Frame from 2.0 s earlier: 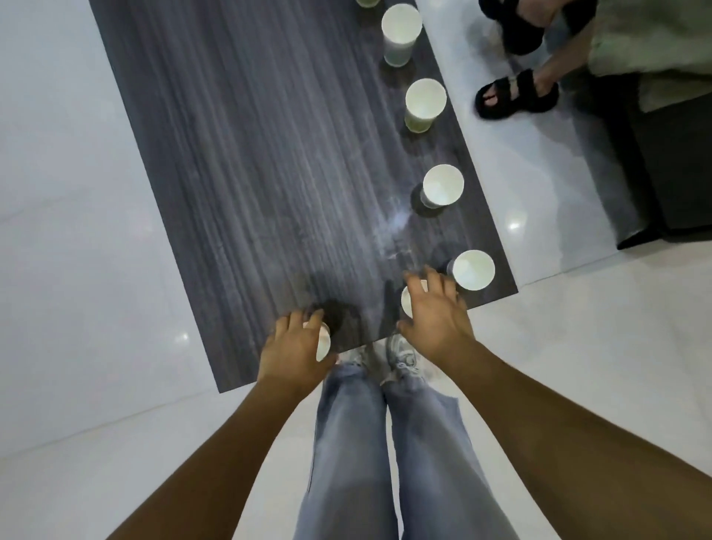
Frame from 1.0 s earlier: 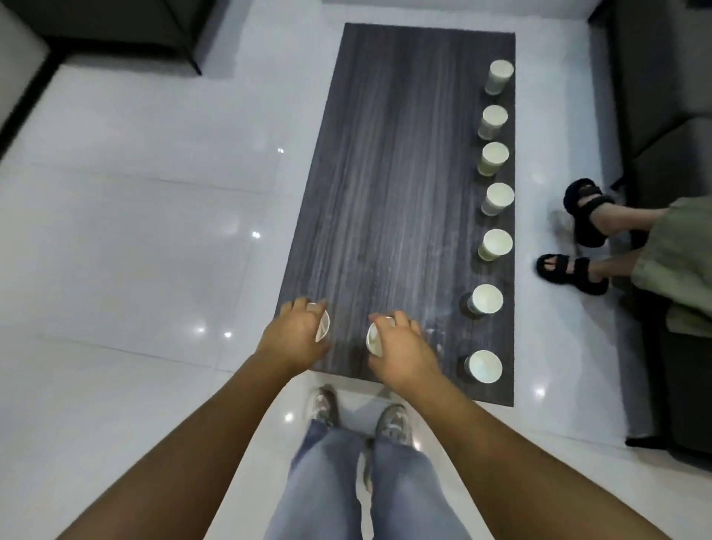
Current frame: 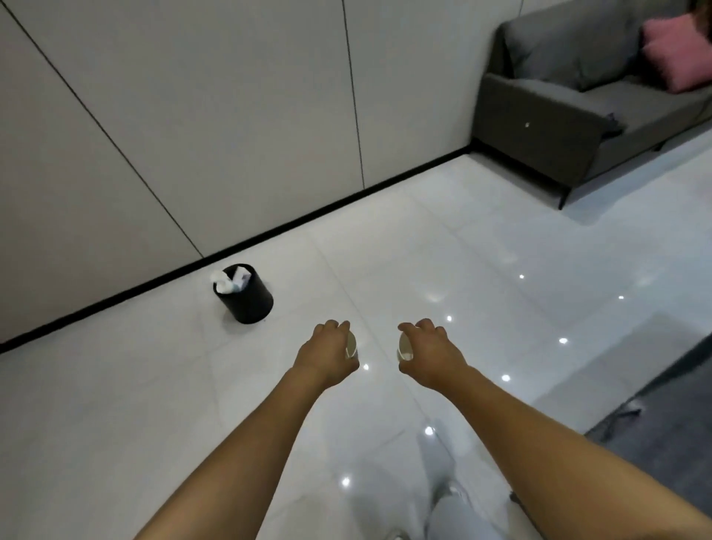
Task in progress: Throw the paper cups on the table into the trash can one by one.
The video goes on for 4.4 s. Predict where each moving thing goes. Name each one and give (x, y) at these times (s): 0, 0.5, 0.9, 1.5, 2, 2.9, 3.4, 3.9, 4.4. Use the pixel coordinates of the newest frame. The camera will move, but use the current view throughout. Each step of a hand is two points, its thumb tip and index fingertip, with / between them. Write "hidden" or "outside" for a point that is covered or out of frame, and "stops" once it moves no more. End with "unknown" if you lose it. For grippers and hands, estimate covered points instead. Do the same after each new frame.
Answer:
white paper cup: (350, 345) (264, 279) (231, 242) (174, 202) (169, 197) (170, 238) (200, 267) (221, 280) (225, 284)
white paper cup: (405, 347) (317, 270) (278, 229) (215, 194) (199, 183) (182, 224) (205, 258) (225, 280) (231, 286)
left hand: (356, 354)/(346, 326) (270, 280)/(257, 263) (237, 244)/(222, 231) (178, 202)/(168, 196) (174, 194)/(159, 197) (173, 234)/(158, 246) (202, 263)/(190, 275) (224, 276)/(213, 288) (226, 279)/(216, 292)
right hand: (401, 361)/(401, 323) (312, 271)/(307, 248) (274, 226)/(268, 211) (209, 190)/(204, 179) (196, 178)/(186, 175) (179, 217)/(166, 219) (202, 251)/(190, 256) (220, 272)/(210, 280) (231, 278)/(219, 287)

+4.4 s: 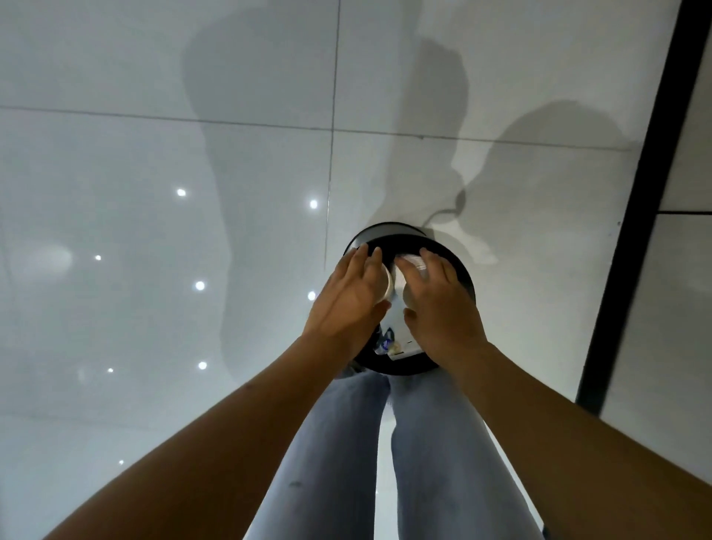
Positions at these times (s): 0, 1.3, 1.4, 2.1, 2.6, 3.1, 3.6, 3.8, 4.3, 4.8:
white paper cup: (411, 276) outside outside hidden hidden hidden hidden hidden hidden hidden

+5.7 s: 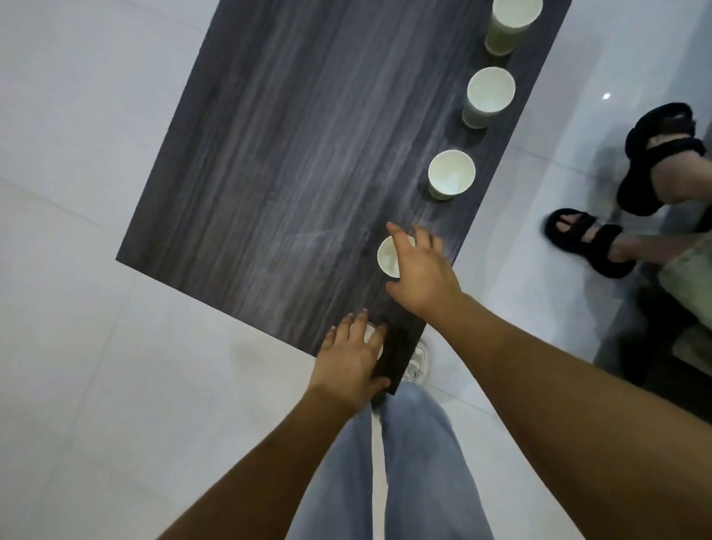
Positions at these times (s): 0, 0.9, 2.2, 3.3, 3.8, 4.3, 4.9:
white paper cup: (373, 340) (177, 350) outside outside outside outside outside
white paper cup: (393, 256) (246, 312) outside outside outside outside outside
left hand: (389, 375)/(382, 317) (181, 361)/(157, 317) outside outside outside outside outside
right hand: (388, 282)/(392, 221) (229, 335)/(218, 285) outside outside outside outside outside

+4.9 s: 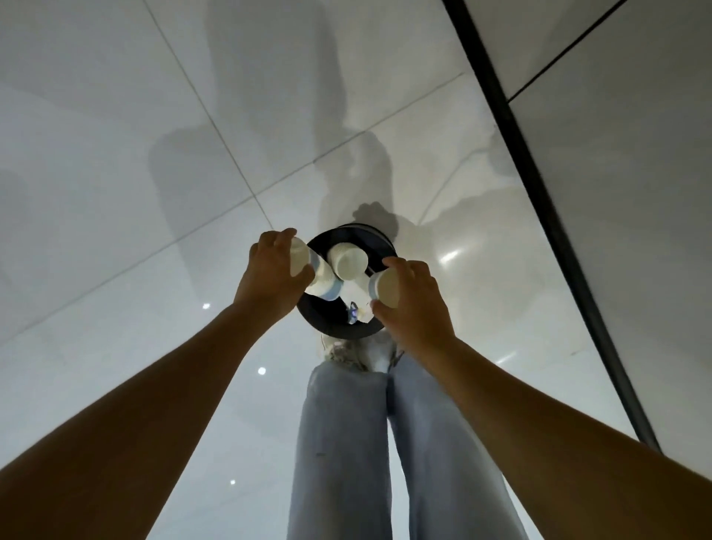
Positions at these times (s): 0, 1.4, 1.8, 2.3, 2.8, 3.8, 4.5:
white paper cup: (301, 257) (307, 286) (262, 314) hidden hidden hidden hidden
white paper cup: (385, 287) (338, 267) (310, 285) hidden hidden hidden hidden
left hand: (309, 265)/(292, 227) (317, 300)/(294, 264) (279, 352)/(254, 306) outside outside outside outside
right hand: (374, 300)/(385, 256) (336, 282)/(340, 241) (326, 352)/(324, 288) outside outside outside outside

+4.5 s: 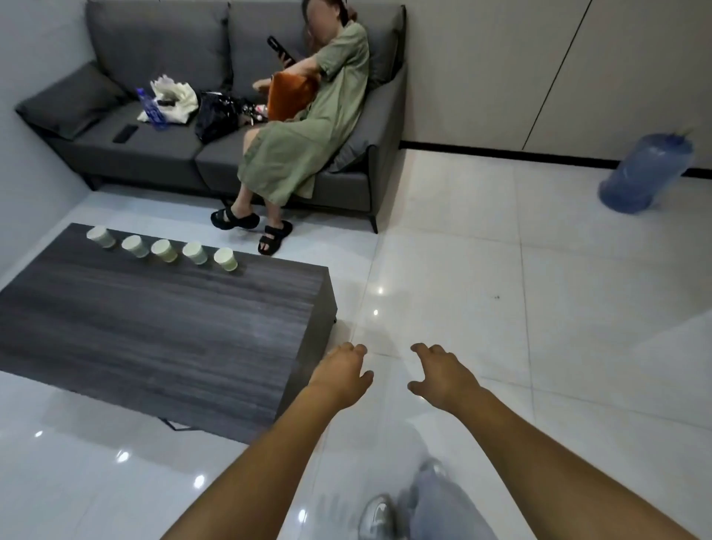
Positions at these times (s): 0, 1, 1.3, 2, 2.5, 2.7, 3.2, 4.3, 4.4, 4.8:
white and green paper cup: (226, 259) (226, 259) (226, 259) (226, 259) (226, 259) (226, 259) (228, 257) (251, 212) (264, 217) (354, 281)
white paper cup: (195, 253) (195, 253) (195, 253) (195, 253) (195, 253) (195, 253) (200, 255) (238, 194) (249, 200) (318, 269)
left hand: (371, 368)/(362, 347) (301, 187)/(290, 186) (275, 175)/(264, 177) (233, 176)/(224, 188) (205, 217)/(197, 229) (213, 233)/(203, 245) (232, 253)/(217, 256) (256, 200)/(233, 214) (269, 204)/(246, 220) (354, 263)/(343, 292)
right hand: (408, 380)/(413, 345) (328, 179)/(316, 169) (296, 162)/(282, 155) (238, 156)/(218, 157) (193, 200)/(176, 204) (192, 226)/(172, 229) (208, 252)/(191, 259) (244, 191)/(223, 199) (256, 196)/(237, 206) (326, 261)/(311, 285)

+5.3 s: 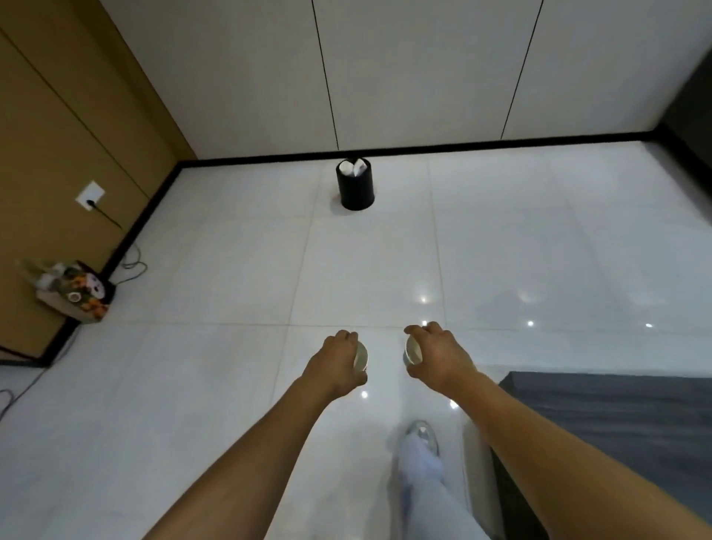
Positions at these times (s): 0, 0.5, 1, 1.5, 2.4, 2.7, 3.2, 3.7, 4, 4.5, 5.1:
white and green paper cup: (359, 356) (352, 213) (334, 141) (345, 100) (336, 94) (336, 111) (341, 151) (345, 163) stops
white paper cup: (413, 351) (387, 199) (365, 132) (374, 92) (352, 81) (348, 96) (348, 135) (347, 153) (347, 162) (344, 158) hidden
left hand: (366, 370)/(354, 332) (358, 217)/(347, 198) (338, 142)/(331, 131) (350, 98)/(341, 93) (340, 91)/(330, 93) (339, 107)/(328, 112) (345, 148)/(334, 153) (349, 160)/(338, 165) (350, 162)/(337, 166) (346, 156)/(335, 162) (326, 101)/(317, 107)
right hand: (410, 365)/(407, 326) (386, 206)/(382, 185) (363, 137)/(364, 124) (373, 95)/(372, 89) (352, 83)/(348, 80) (348, 96)/(344, 96) (350, 136)/(344, 135) (349, 154)/(344, 153) (348, 164)/(342, 162) (348, 159)/(340, 157) (328, 95)/(318, 97)

